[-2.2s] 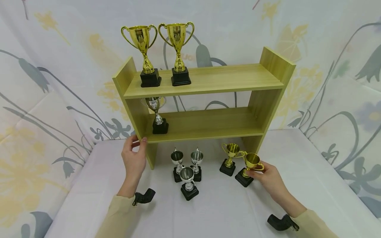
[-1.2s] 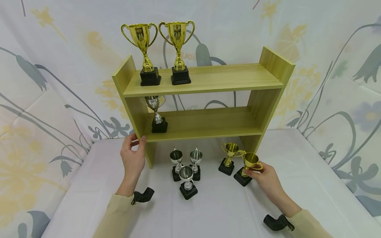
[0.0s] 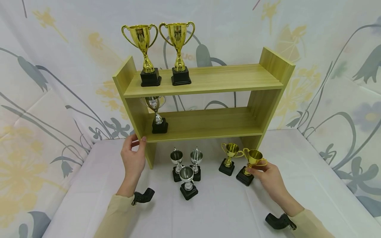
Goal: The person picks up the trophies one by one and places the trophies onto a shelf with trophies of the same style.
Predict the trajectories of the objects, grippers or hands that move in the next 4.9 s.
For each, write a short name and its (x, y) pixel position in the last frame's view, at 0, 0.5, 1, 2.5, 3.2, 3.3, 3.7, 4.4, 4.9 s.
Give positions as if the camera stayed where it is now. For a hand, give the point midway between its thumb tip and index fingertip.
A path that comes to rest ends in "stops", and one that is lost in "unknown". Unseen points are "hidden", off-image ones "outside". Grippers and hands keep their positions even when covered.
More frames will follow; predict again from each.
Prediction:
gold trophy with black base: (250, 167) (254, 164) (258, 161) (264, 156) (267, 151) (267, 152) (267, 150) stops
right hand: (248, 167) (252, 164) (257, 161) (262, 156) (264, 152) (264, 152) (264, 152) (263, 149) (263, 148)

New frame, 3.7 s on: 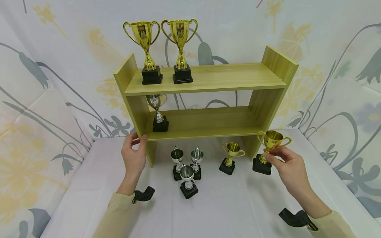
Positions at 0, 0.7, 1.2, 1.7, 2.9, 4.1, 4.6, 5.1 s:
gold trophy with black base: (268, 150) (267, 148) (267, 147) (263, 147) (256, 138) (250, 129) (245, 124) (243, 118)
right hand: (265, 152) (264, 148) (265, 148) (261, 147) (253, 139) (248, 132) (244, 127) (243, 122)

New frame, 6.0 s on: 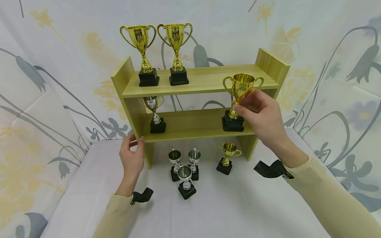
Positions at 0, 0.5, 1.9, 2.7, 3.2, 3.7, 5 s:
gold trophy with black base: (238, 101) (237, 90) (227, 60) (219, 56) (217, 55) (215, 54) (210, 52)
right hand: (237, 104) (237, 92) (225, 59) (217, 55) (215, 54) (214, 53) (209, 53)

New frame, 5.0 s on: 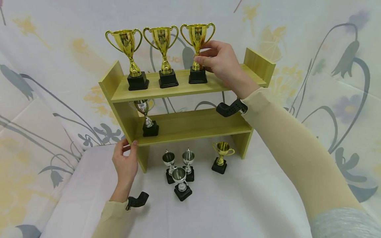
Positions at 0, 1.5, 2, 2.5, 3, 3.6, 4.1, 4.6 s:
right hand: (197, 54) (200, 55) (206, 57) (212, 62) (223, 65) (236, 76) (237, 95) (238, 111)

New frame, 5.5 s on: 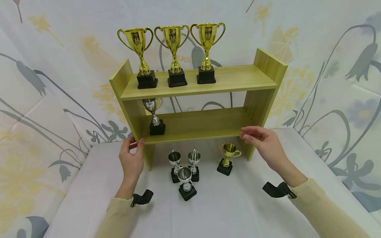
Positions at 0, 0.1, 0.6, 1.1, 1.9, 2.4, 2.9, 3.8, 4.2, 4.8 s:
right hand: (243, 134) (243, 136) (239, 142) (236, 148) (231, 154) (229, 157) stops

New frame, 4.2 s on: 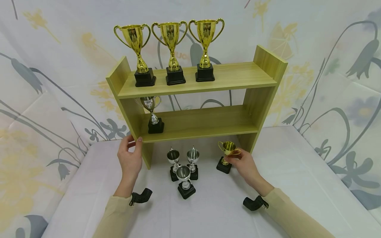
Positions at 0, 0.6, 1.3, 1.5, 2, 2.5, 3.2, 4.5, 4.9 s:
gold trophy with black base: (227, 156) (227, 157) (228, 158) (228, 158) (229, 158) (230, 158) (231, 157) (235, 150) (238, 147)
right hand: (228, 155) (228, 156) (229, 157) (229, 157) (229, 158) (230, 158) (231, 156) (236, 151) (238, 148)

